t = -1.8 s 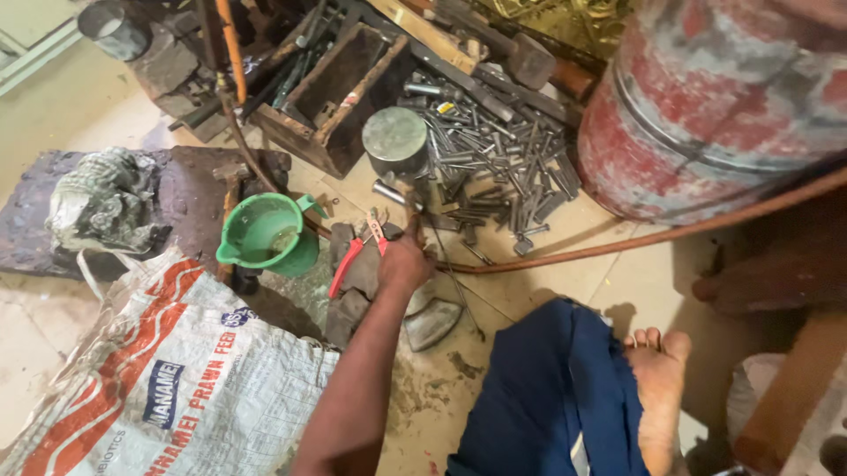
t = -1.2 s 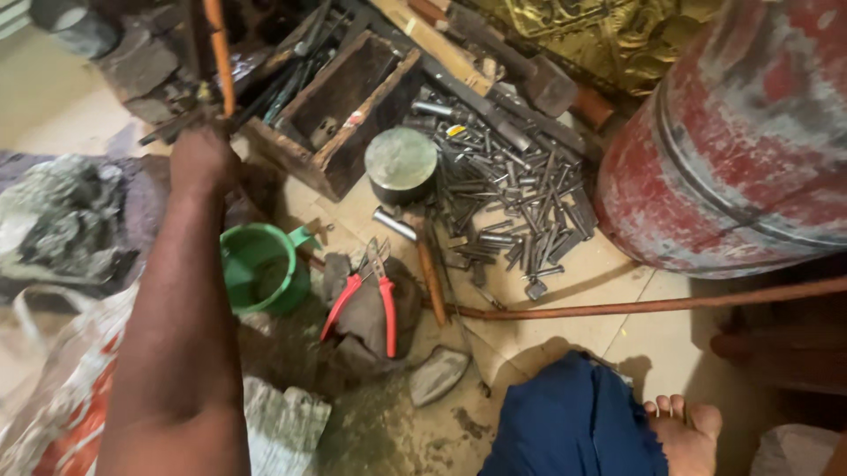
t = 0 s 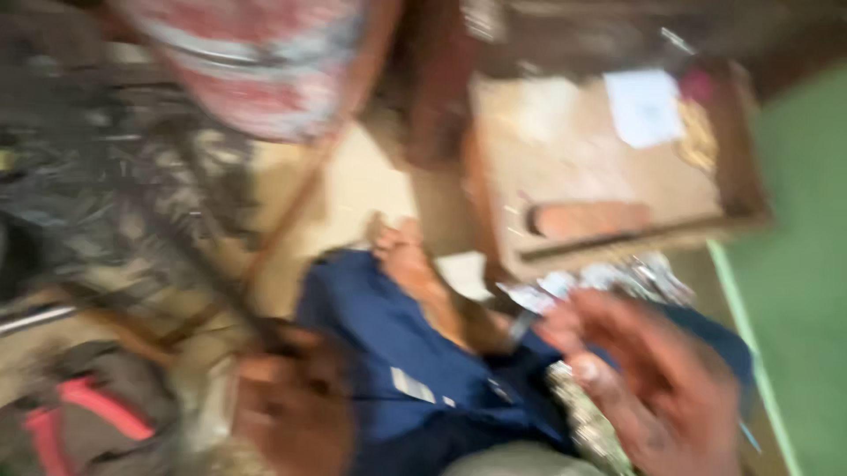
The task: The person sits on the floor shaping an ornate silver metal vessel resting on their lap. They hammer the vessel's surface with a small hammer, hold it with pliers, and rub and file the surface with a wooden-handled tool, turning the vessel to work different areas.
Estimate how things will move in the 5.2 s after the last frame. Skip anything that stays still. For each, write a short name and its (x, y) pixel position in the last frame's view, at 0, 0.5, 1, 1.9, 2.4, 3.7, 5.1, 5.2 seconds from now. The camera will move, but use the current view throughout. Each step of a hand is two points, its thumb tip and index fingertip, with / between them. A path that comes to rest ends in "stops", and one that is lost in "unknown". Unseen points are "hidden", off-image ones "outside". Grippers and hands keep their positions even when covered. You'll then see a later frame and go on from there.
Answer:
ornate silver vessel: (585, 416) (585, 416) (607, 436) (629, 420) (639, 426) stops
small dark-handled cross-peen hammer: (212, 278) (838, 386) (643, 419) (724, 435) (729, 360) (694, 372) (676, 382) (715, 378)
short steel chasing punch: (524, 324) (509, 355) (533, 361) (577, 372) (602, 374) (603, 380) stops
left hand: (294, 322)/(248, 331) (525, 380)/(534, 359) (546, 385)/(550, 380) (585, 387)/(589, 388) (597, 385)/(606, 389) (597, 394)/(610, 393) (588, 401)/(609, 395) (590, 397)/(610, 393)
right hand: (551, 354)/(560, 259) (799, 425)/(800, 394) (629, 463)/(623, 440) (696, 457)/(694, 437) (752, 404)/(740, 343) (746, 435)/(717, 375) (751, 461)/(711, 382) (756, 441)/(733, 379)

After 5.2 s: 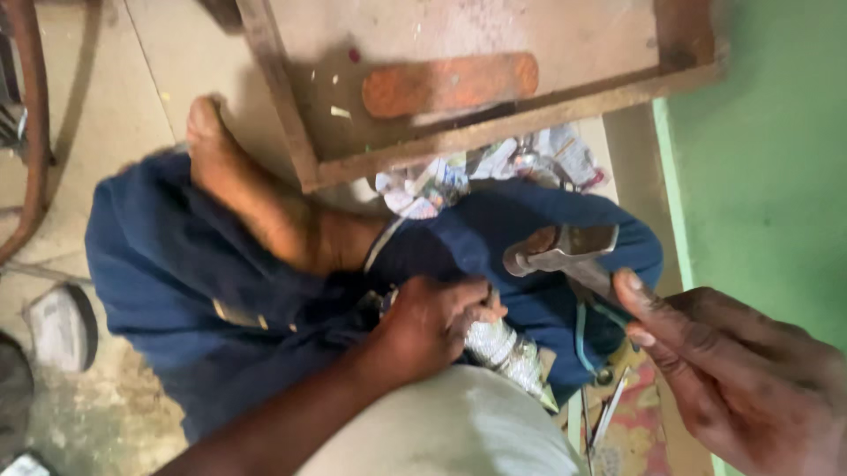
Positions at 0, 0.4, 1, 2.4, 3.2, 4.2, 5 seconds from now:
small dark-handled cross-peen hammer: (602, 284) (573, 286) (607, 287) (585, 286) (599, 278) (587, 278) (605, 277)
right hand: (635, 351)/(617, 287) (632, 376)/(598, 286) (647, 345)/(626, 286) (627, 347)/(603, 289) (632, 343)/(609, 276) (633, 350)/(605, 280) (642, 329)/(625, 261)

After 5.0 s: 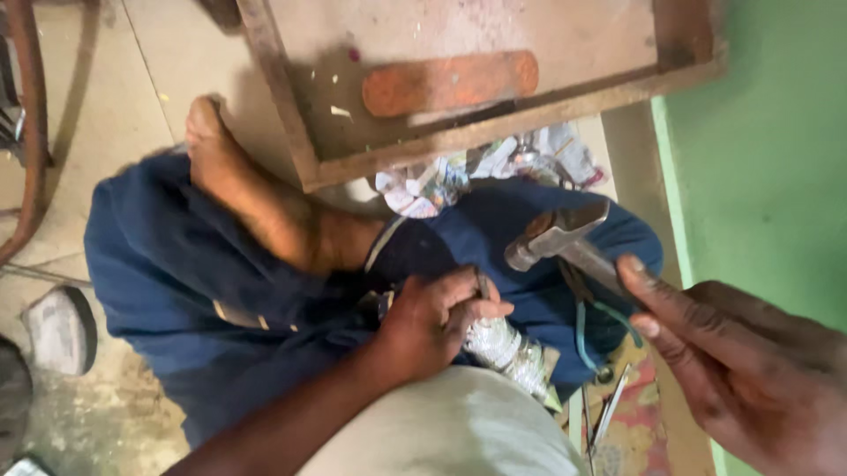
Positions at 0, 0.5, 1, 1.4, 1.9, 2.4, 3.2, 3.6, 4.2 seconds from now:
small dark-handled cross-peen hammer: (606, 275) (597, 295) (607, 294) (593, 293) (600, 286) (604, 282) (714, 296) (604, 430) hidden
short steel chasing punch: (482, 287) (491, 299) (491, 302) (489, 304) (491, 304) (488, 304) (439, 264) (323, 298) (446, 297)
left hand: (471, 304)/(485, 304) (470, 321)/(498, 308) (473, 322)/(496, 310) (468, 323)/(496, 316) (473, 320)/(492, 319) (476, 319)/(492, 318) (450, 274)/(454, 269) (339, 311)/(362, 303) (475, 309)/(462, 324)
right hand: (643, 327)/(626, 259) (648, 349)/(628, 282) (640, 345)/(615, 278) (634, 353)/(607, 286) (636, 348)/(609, 282) (643, 350)/(626, 298) (709, 332)/(720, 284) (595, 431)/(595, 440) (561, 432)/(590, 398)

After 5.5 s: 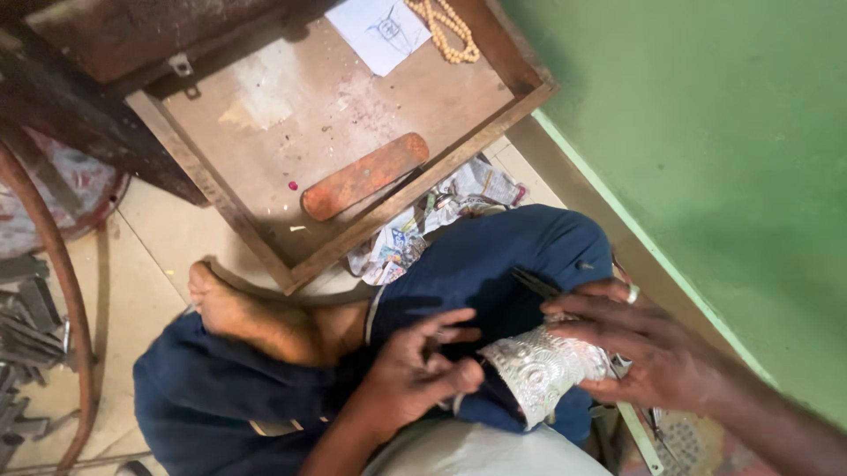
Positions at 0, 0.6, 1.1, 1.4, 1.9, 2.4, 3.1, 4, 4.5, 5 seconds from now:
ornate silver vessel: (549, 366) (517, 348) (513, 355) (479, 360) (463, 339) hidden hidden hidden hidden hidden
short steel chasing punch: (429, 350) (449, 362) (450, 359) (431, 376) hidden hidden hidden hidden hidden hidden
left hand: (472, 372)/(473, 317) (502, 413)/(491, 350) (501, 412)/(485, 343) (480, 422)/(468, 383) (413, 388)/(383, 366) (150, 457)/(105, 445) (172, 414)/(146, 388) (159, 415)/(131, 387) (165, 398)/(156, 376) (155, 396)/(152, 378)
right hand: (578, 388)/(551, 328) (548, 333)/(496, 319) (547, 335)/(494, 334) (502, 348)/(460, 346) (498, 327)/(460, 331) (215, 250)/(230, 254) (273, 235)/(280, 231) (282, 218)/(286, 222) stops

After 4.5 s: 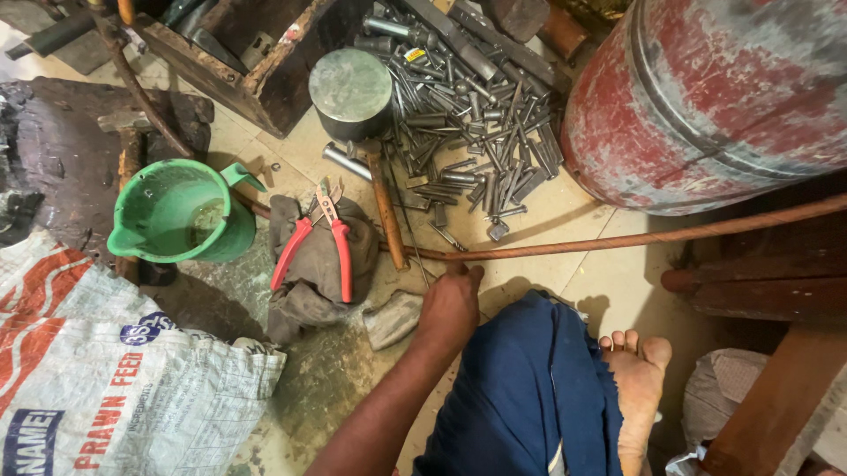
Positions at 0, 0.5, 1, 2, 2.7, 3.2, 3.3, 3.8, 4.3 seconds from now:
short steel chasing punch: hidden hidden hidden hidden hidden hidden (478, 279) (468, 281) (473, 234)
left hand: (463, 292)/(478, 278) (465, 285)/(475, 274) (459, 280)/(472, 263) (469, 256)/(483, 240) (448, 242)/(458, 226) (471, 294)/(486, 273) (472, 300)/(486, 281) (461, 305)/(475, 283) (476, 243)/(484, 234)

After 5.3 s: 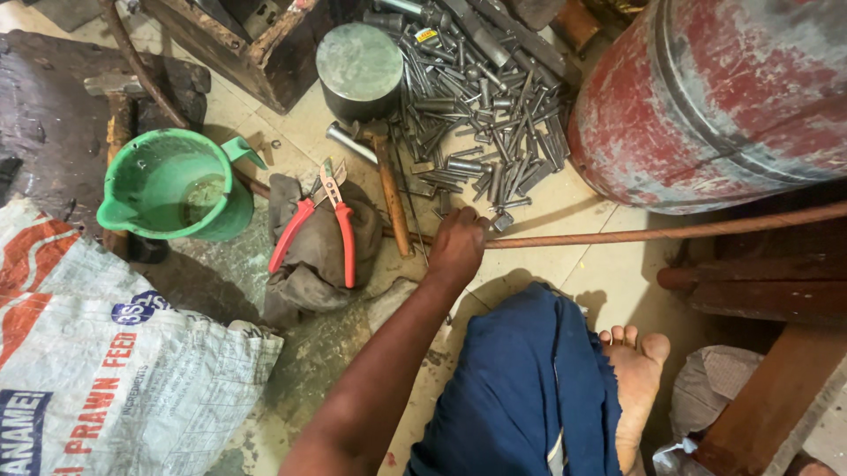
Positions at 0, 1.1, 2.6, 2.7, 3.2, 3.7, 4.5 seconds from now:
slender steel chasing punch: hidden hidden outside outside (534, 392) outside outside
left hand: (479, 230)/(484, 226) (467, 160)/(468, 132) outside outside (524, 381)/(534, 383) outside outside
right hand: (636, 341)/(641, 345) (633, 318)/(622, 323) outside outside outside outside outside

